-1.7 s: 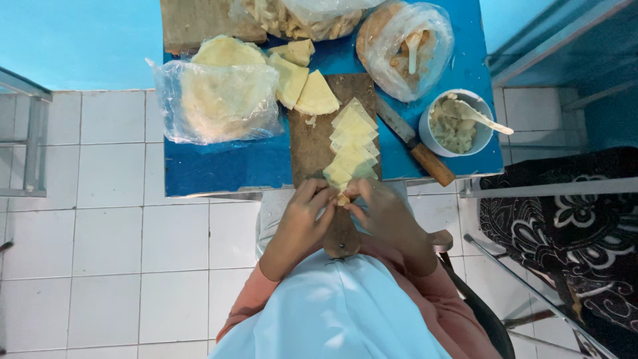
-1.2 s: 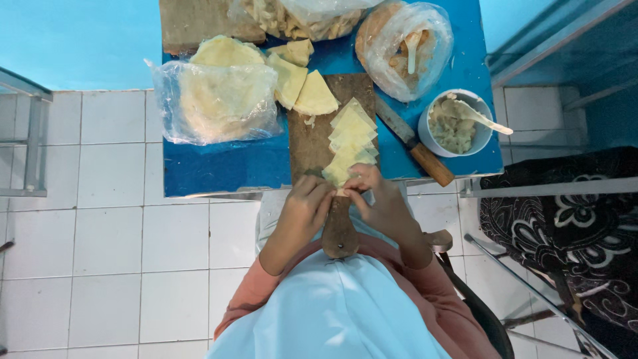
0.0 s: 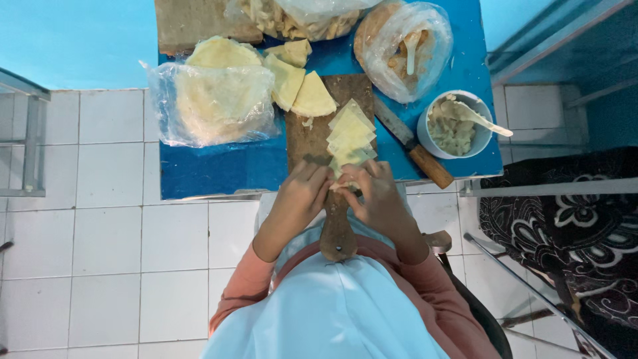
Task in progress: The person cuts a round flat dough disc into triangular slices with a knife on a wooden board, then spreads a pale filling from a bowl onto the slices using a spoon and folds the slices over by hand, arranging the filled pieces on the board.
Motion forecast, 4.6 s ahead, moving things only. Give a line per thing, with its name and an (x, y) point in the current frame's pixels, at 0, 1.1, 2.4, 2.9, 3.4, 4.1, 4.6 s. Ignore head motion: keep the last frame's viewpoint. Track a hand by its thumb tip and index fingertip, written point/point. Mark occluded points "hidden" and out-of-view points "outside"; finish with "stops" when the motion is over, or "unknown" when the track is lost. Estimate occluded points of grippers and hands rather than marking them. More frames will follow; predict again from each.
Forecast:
small white plastic spoon: (411, 52) (411, 52) (416, 31) (405, 43) (432, 41) (374, 162) (364, 171)
thin triangular dough wrapper: (339, 183) (351, 159) (358, 62) (349, 44) hidden hidden hidden
left hand: (330, 185)/(331, 180) (343, 166)/(327, 134) (346, 90)/(345, 79) (349, 47)/(341, 46) unknown
right hand: (339, 191)/(345, 176) (362, 163)/(364, 126) (428, 22)/(441, 4) (418, 30)/(429, 12) (461, 32)/(481, 13) (403, 160)/(416, 147) (394, 178)/(406, 177)

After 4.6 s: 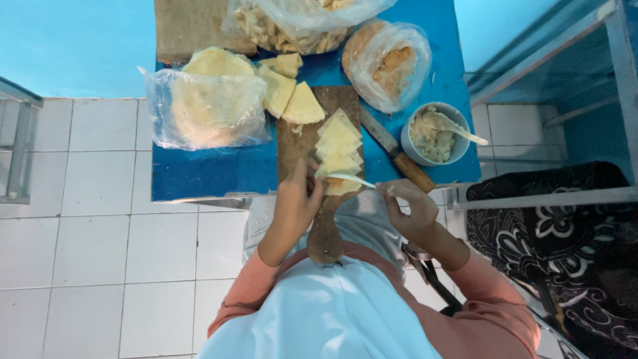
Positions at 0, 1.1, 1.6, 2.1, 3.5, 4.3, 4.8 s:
small white plastic spoon: (353, 179) (404, 64) stops
left hand: (323, 178)/(314, 169) (328, 189)/(334, 180) (327, 191)/(335, 180) (330, 192)/(337, 180) (330, 187)/(334, 181) (327, 191)/(329, 185) (327, 178)/(330, 170)
right hand: (382, 189)/(394, 187) (399, 128)/(419, 101) (355, 185)/(364, 163) (356, 179)/(364, 157) (345, 186)/(347, 165) (343, 186)/(343, 161) (342, 184)/(340, 162)

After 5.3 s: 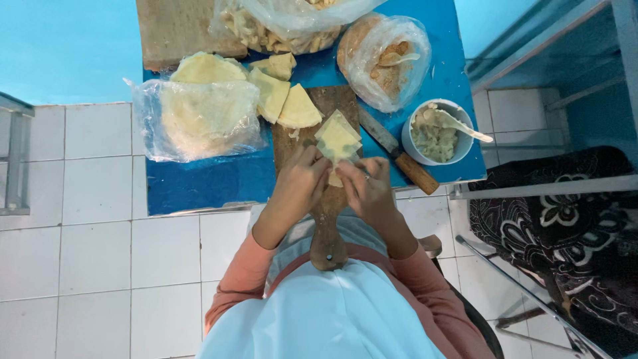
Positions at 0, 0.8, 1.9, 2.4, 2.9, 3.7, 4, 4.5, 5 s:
small white plastic spoon: (402, 59) (402, 59) (403, 41) (402, 45) (425, 55) (372, 149) stops
thin triangular dough wrapper: (336, 177) (343, 163) hidden hidden hidden hidden hidden hidden hidden
left hand: (326, 174)/(327, 168) (343, 165)/(322, 128) (342, 166)/(332, 148) (340, 168)/(326, 150) (337, 169)/(329, 161) (326, 179)/(336, 159) stops
right hand: (339, 173)/(340, 160) (350, 162)/(343, 131) (407, 40)/(406, 14) (419, 36)/(430, 4) (456, 47)/(467, 18) (387, 146)/(393, 113) (389, 147)/(397, 115) (388, 150)/(398, 117) (396, 145)/(408, 110)

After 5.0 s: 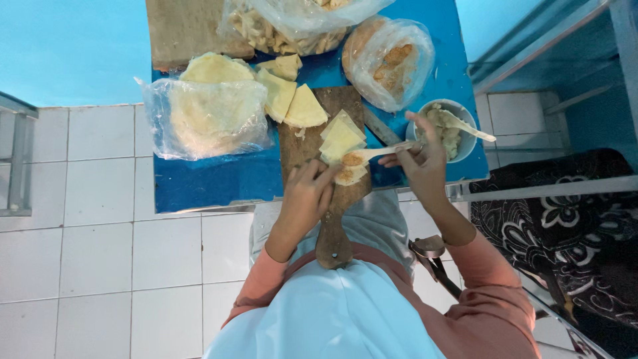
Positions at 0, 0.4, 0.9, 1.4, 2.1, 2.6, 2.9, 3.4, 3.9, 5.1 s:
small white plastic spoon: (378, 153) (427, 73) (424, 42) (414, 54) stops
thin triangular dough wrapper: (350, 175) (350, 175) (350, 175) (350, 175) (348, 174) (343, 168) (346, 174) (343, 174) (343, 169) (339, 164)
left hand: (330, 184)/(341, 166) (332, 175)/(333, 162) (332, 174)/(333, 163) (331, 174)/(330, 159) (337, 178)/(339, 168) (338, 179)/(336, 167) (338, 183)/(340, 173) (337, 188)/(340, 175) (335, 176)/(336, 171) (332, 170)/(332, 165)
right hand: (398, 147)/(410, 113) (460, 68)/(474, 35) (440, 29)/(453, 2) (363, 174)/(374, 141) (356, 175)/(366, 147) (344, 181)/(354, 163) (348, 187)/(356, 161) (351, 180)/(356, 155) (347, 172)/(347, 147) (343, 172)/(337, 153)

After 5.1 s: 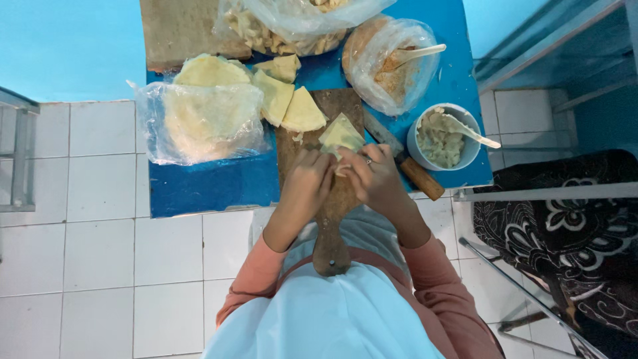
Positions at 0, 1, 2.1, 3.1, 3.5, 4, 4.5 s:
small white plastic spoon: (419, 53) (419, 53) (415, 47) (421, 52) (391, 111) (366, 145) (366, 149)
thin triangular dough wrapper: (339, 168) (347, 147) hidden hidden hidden hidden hidden
left hand: (333, 169)/(333, 164) (343, 156)/(331, 129) (336, 148)/(327, 141) (337, 146)/(327, 141) (331, 154)/(324, 143) (326, 163)/(333, 149) (325, 173)/(339, 154)
right hand: (344, 171)/(338, 152) (355, 148)/(365, 113) (431, 44)/(433, 18) (455, 43)/(467, 24) (428, 102)/(437, 81) (392, 140)/(397, 122) (393, 142)/(399, 125)

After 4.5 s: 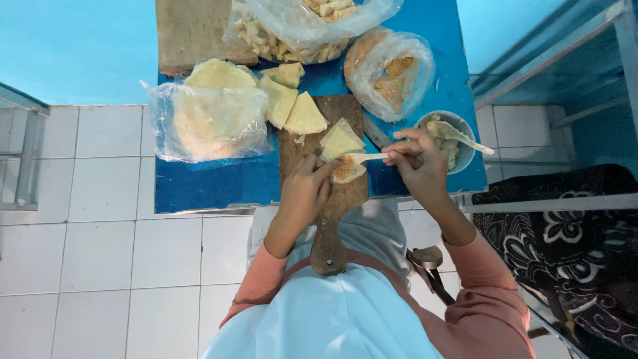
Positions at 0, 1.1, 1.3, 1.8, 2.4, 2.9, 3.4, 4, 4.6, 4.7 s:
small white plastic spoon: (366, 158) (395, 120) (427, 80) (408, 76) stops
left hand: (325, 180)/(339, 162) (327, 171)/(324, 156) (327, 170)/(324, 154) (328, 170)/(324, 155) (329, 170)/(325, 156) (340, 171)/(334, 157) (339, 178)/(341, 172) (341, 180)/(344, 167) (340, 190)/(344, 174) (342, 187)/(344, 174)
right hand: (392, 151)/(398, 135) (432, 119)/(445, 102) (458, 82)/(471, 60) (338, 186)/(349, 143) (347, 174)/(345, 146) (361, 176)/(371, 145) (354, 174)/(365, 147) (349, 181)/(353, 163) (352, 181)/(359, 145) (351, 181)/(364, 140)

